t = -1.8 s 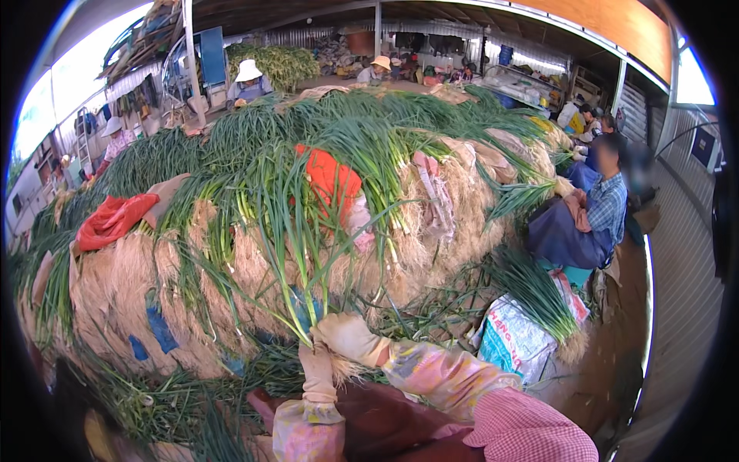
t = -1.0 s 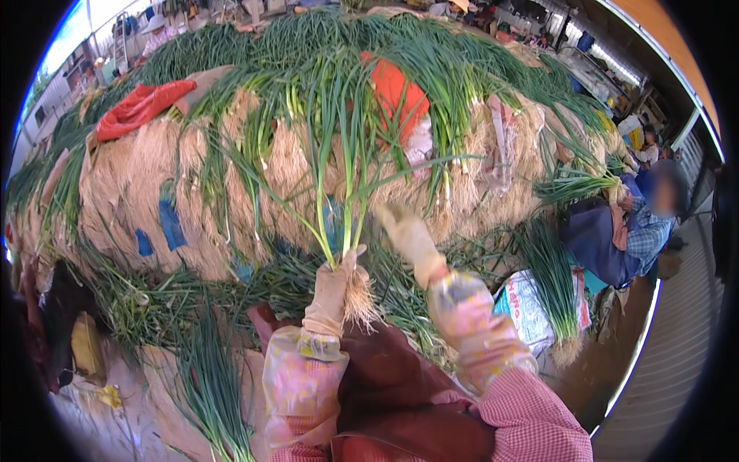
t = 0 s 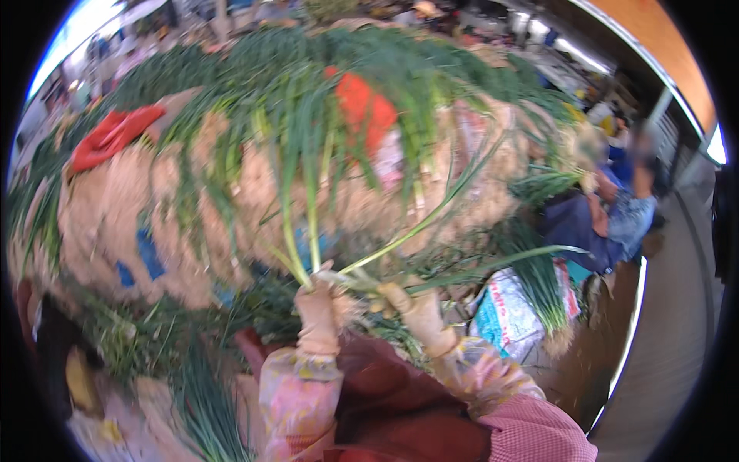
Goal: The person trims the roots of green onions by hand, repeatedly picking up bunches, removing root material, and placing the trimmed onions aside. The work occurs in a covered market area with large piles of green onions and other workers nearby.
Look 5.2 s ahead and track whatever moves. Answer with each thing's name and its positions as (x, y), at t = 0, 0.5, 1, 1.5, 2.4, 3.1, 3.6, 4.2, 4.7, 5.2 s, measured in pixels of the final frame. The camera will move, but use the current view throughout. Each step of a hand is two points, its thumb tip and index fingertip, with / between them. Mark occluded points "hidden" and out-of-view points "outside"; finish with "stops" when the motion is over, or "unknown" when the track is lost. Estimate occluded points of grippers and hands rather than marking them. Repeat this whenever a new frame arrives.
bunch of green onions: (309, 225) (323, 210) (295, 220) (304, 227) (275, 231) (262, 233) (225, 244) (242, 236) (258, 246) (268, 245)
left hand: (326, 274)/(331, 266) (309, 272)/(320, 273) (312, 274)/(321, 271) (324, 280)/(330, 285) (297, 295)/(312, 283) (347, 333)/(355, 323) (281, 285)/(295, 271) (295, 270)/(317, 264) (311, 279)/(326, 273) (323, 288)/(325, 287)
right hand: (387, 283)/(381, 290) (322, 284)/(314, 289) (388, 273)/(373, 275) (359, 296)/(356, 297) (378, 322)/(383, 300) (212, 160)/(219, 155) (322, 175)/(345, 176) (373, 199)/(379, 194) (352, 244)/(360, 235) (310, 260)/(315, 252)

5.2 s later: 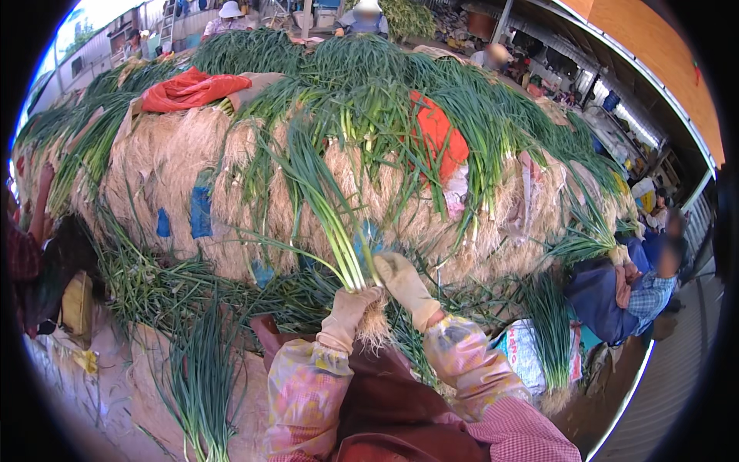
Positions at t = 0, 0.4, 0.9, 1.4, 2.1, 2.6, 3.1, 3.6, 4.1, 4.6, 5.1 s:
bunch of green onions: (338, 237) (335, 237) (330, 236) (328, 232) (329, 230) (309, 236) (285, 319) (195, 374) (211, 406) (206, 398) hidden
left hand: (378, 290)/(379, 290) (381, 292)/(379, 284) (372, 283)/(379, 281) (368, 283)/(379, 288) (382, 289)/(389, 285) (348, 278)/(358, 275) (304, 395)/(313, 378) (217, 445)/(220, 440) outside (229, 405)/(218, 403) (298, 294)/(283, 273)
right hand: (376, 262)/(378, 256) (368, 253)/(363, 261) (402, 286)/(399, 297) (347, 241)/(340, 253) (408, 271)/(396, 272) (432, 287)/(439, 277) (290, 253)/(275, 251) (184, 320)/(182, 298) (382, 226)/(373, 226) (473, 293)/(466, 291) (486, 331)/(484, 328)

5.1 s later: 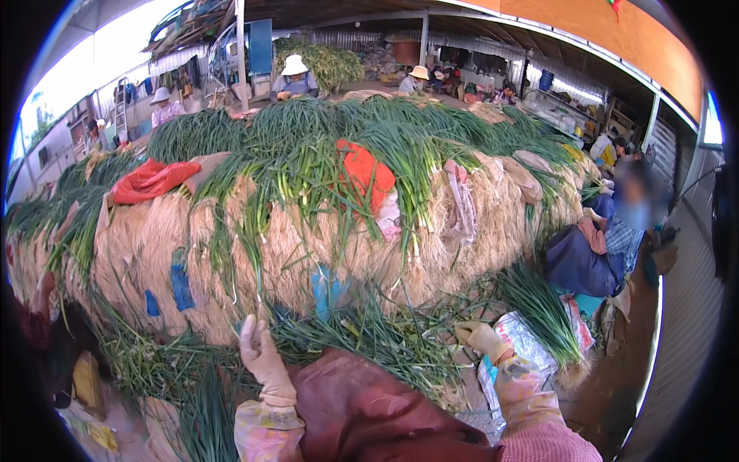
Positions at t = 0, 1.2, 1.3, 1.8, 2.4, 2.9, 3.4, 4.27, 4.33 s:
bunch of green onions: (406, 185) (406, 185) (406, 185) (410, 186) (332, 181) (333, 188) stops
clump of green onions with roots: hidden hidden hidden (426, 159) (426, 159) (428, 161) (403, 143) (395, 182) (395, 182)
left hand: (266, 333)/(251, 317) (341, 290)/(336, 283) (335, 294)/(331, 288) (337, 296)/(335, 291) (341, 296)/(342, 292) (348, 299)/(350, 294) (344, 298)/(346, 294) (333, 296)/(337, 292) (332, 296)/(335, 292)
right hand: (459, 332)/(458, 330) (359, 226)/(371, 223) (358, 250)/(373, 241) (416, 226)/(419, 226) (345, 227)/(344, 223) (436, 201)/(453, 177) (396, 160)/(397, 148) (371, 203)/(371, 200) (349, 214)/(343, 207)

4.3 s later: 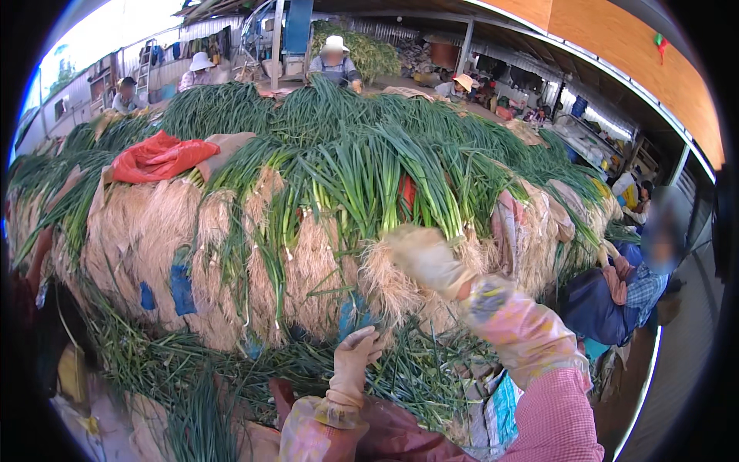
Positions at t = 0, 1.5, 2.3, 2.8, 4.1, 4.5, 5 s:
bunch of green onions: (375, 208) (359, 216) (353, 301) (329, 306) (319, 319) (303, 308) (301, 308)
left hand: (371, 336)/(373, 330) (347, 336)/(350, 330) (367, 381)/(376, 386) (335, 370)/(357, 370) (354, 383)/(362, 383) (345, 382)/(350, 385) (344, 365)/(353, 353)
right hand: (406, 244)/(400, 234) (397, 285)/(398, 276) (353, 334)/(354, 332) (417, 418)/(409, 412) (369, 397)/(367, 399) (387, 354)/(389, 336) (397, 325)/(395, 317)

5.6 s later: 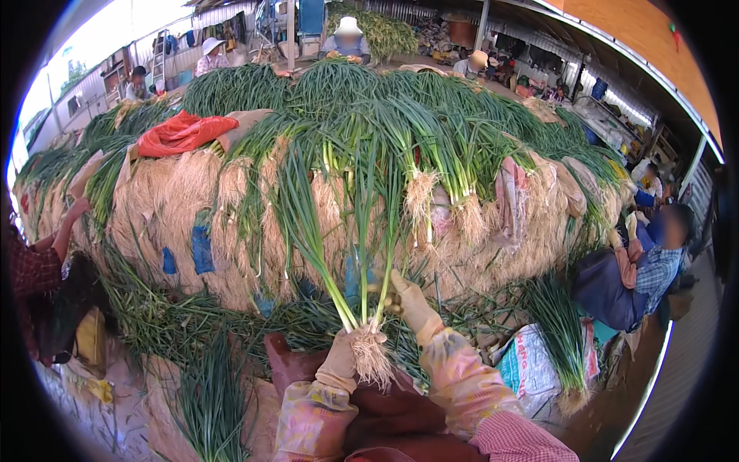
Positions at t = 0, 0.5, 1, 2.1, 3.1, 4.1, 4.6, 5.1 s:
bunch of green onions: (350, 266) (343, 268) (335, 262) (348, 269) (319, 267) (351, 273) stops
left hand: (365, 326)/(374, 323) (357, 329)/(364, 328) (339, 327)/(354, 329) (366, 340)/(377, 321) (362, 330)/(366, 321) (380, 329)/(376, 320) (370, 330)/(367, 325) (375, 332)/(384, 322)
right hand: (393, 272)/(377, 277) (398, 304)/(393, 314) (338, 278)/(325, 272) (420, 323)/(431, 306) (420, 212)/(420, 198) (395, 308)/(399, 300) (366, 322)/(373, 318) (419, 360)/(425, 349)

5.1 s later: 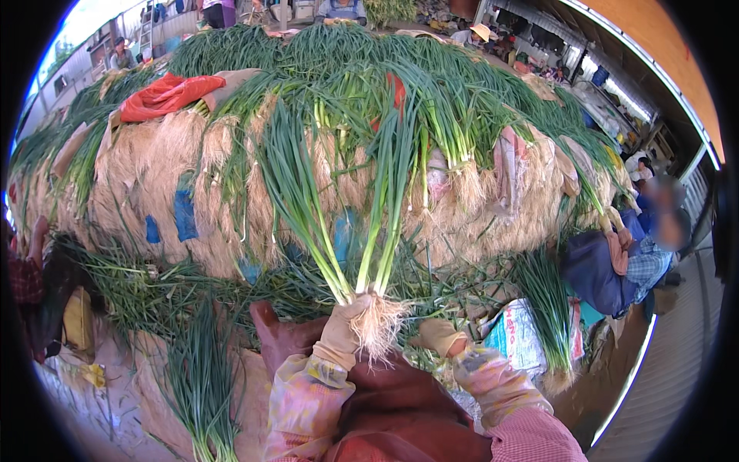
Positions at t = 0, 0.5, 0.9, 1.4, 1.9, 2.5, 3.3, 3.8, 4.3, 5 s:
bunch of green onions: (346, 237) (352, 235) (341, 237) (336, 237) (336, 236) (338, 234) (346, 242) (346, 244) (345, 241) (311, 229)
left hand: (365, 300)/(375, 289) (377, 305)/(383, 300) (361, 299)/(367, 296) (350, 301)/(357, 293) (331, 297)/(348, 300) (335, 291)/(353, 298) (369, 315)/(378, 303) (374, 315)/(379, 316) (362, 309)/(377, 300) (355, 317)/(365, 308)
right hand: (410, 329)/(415, 317) (389, 226)/(397, 239) (463, 259)/(450, 270) (376, 263)/(378, 270) (370, 262)/(372, 249) (417, 325)/(418, 321) (416, 262)/(401, 273) (377, 272)/(376, 266) (433, 284)/(447, 275) (320, 249)/(340, 216)

